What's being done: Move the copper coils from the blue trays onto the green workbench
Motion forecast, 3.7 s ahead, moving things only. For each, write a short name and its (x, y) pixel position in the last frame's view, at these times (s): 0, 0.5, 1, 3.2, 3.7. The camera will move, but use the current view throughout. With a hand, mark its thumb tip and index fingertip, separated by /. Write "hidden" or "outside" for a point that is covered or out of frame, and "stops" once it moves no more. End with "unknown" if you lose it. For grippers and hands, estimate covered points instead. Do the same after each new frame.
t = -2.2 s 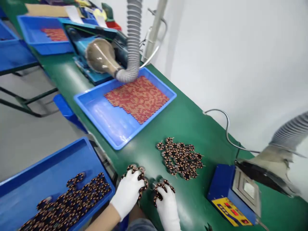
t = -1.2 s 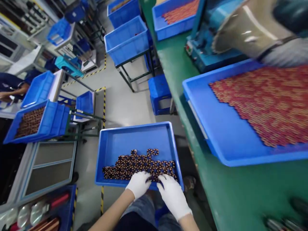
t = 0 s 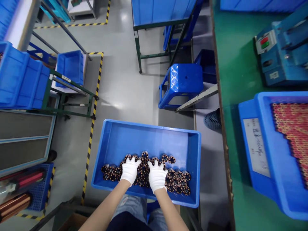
bunch of copper coils: (130, 162) (126, 152) (127, 155) outside outside
bunch of copper coils: (156, 166) (157, 159) (156, 157) hidden hidden
bunch of copper coils: hidden hidden hidden (166, 183) (141, 162)
bunch of copper coils: hidden hidden hidden (186, 188) (169, 169)
left hand: (134, 164)/(140, 160) (131, 155)/(133, 147) (130, 158)/(136, 153) (173, 189)/(176, 181) (144, 163)/(149, 154)
right hand: (155, 169)/(149, 163) (152, 167)/(149, 163) (152, 168)/(150, 158) (220, 221)/(209, 205) (163, 170)/(164, 162)

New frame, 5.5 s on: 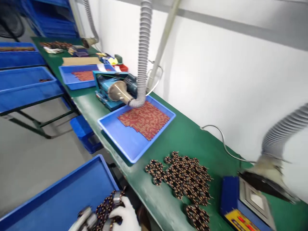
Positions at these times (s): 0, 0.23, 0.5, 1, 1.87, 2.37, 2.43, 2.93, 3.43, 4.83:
bunch of copper coils: hidden (150, 207) (173, 195) hidden hidden hidden hidden hidden hidden hidden
bunch of copper coils: (116, 207) (162, 214) (181, 218) hidden hidden hidden hidden hidden hidden hidden
bunch of copper coils: hidden hidden hidden (111, 204) (111, 202) (110, 202) (110, 199) (109, 196) (109, 195) (96, 189)
right hand: (114, 224)/(107, 216) (164, 226)/(156, 220) (182, 221)/(174, 216) unknown

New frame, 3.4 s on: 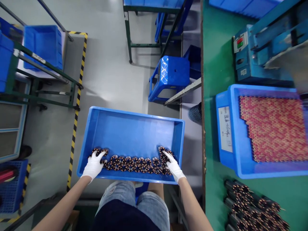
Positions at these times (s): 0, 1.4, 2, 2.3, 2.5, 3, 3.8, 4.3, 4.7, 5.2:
bunch of copper coils: (99, 155) (124, 163) (171, 205) outside outside outside hidden hidden hidden hidden
bunch of copper coils: (166, 155) (163, 144) (200, 176) outside outside outside hidden hidden hidden hidden
copper coil: hidden hidden hidden hidden hidden hidden (208, 211) (187, 152) (177, 125) (177, 125)
left hand: (103, 159)/(105, 151) (120, 164)/(121, 157) (159, 194)/(151, 174) (193, 220)/(200, 218) (217, 222)/(216, 222) (244, 225)/(240, 217) (209, 213)/(194, 198) unknown
right hand: (168, 162)/(163, 151) (159, 149)/(159, 140) (216, 193)/(210, 174) outside outside outside (213, 223)/(204, 211) (206, 163)/(211, 156) stops

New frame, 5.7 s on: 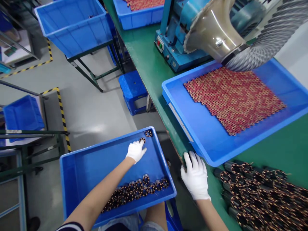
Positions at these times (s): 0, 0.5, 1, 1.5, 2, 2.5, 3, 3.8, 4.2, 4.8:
copper coil: hidden (146, 178) (146, 180) (134, 141) (136, 138) stops
copper coil: hidden hidden hidden (139, 184) (132, 179) (131, 159) (131, 139) stops
copper coil: hidden hidden hidden hidden hidden hidden (131, 188) (134, 180) (126, 160) (129, 140)
left hand: (146, 148)/(143, 143) (145, 151)/(141, 141) (148, 186)/(148, 182) (139, 149)/(135, 141) (134, 175)/(135, 173) (132, 158)/(131, 158) (127, 152)/(128, 149) (133, 179)/(136, 178) (124, 160)/(127, 159) (139, 185)/(142, 174)

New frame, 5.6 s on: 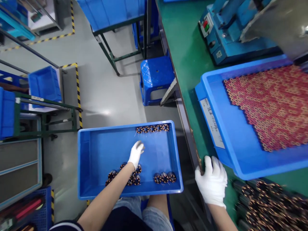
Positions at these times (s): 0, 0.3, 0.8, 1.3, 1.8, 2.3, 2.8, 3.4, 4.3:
pair of copper coils: (161, 178) (163, 177) (145, 154) (129, 131) stops
copper coil: (172, 178) (172, 178) (172, 178) (172, 178) (173, 178) (141, 152) (120, 133) stops
left hand: (143, 145)/(142, 142) (160, 180)/(166, 179) (145, 156)/(146, 152) (133, 135)/(127, 130) (167, 180)/(172, 179) (142, 155)/(143, 153) (125, 138)/(121, 131) (109, 184)/(111, 174) (120, 181)/(121, 174)
right hand: (200, 165)/(206, 157) (201, 167)/(207, 158) (202, 167)/(208, 158) (201, 165)/(207, 158) (201, 166)/(207, 158) (199, 165)/(206, 157) (197, 165)/(204, 157) (153, 179)/(154, 170) (128, 177)/(124, 177)

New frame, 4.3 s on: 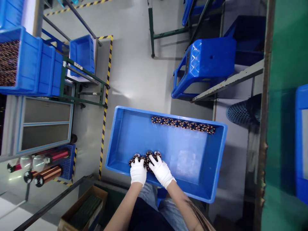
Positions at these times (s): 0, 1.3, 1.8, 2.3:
bunch of copper coils: (153, 160) hidden outside hidden
bunch of copper coils: (137, 161) (159, 169) (160, 169) (162, 169)
left hand: (143, 165)/(144, 159) (162, 172)/(156, 160) unknown

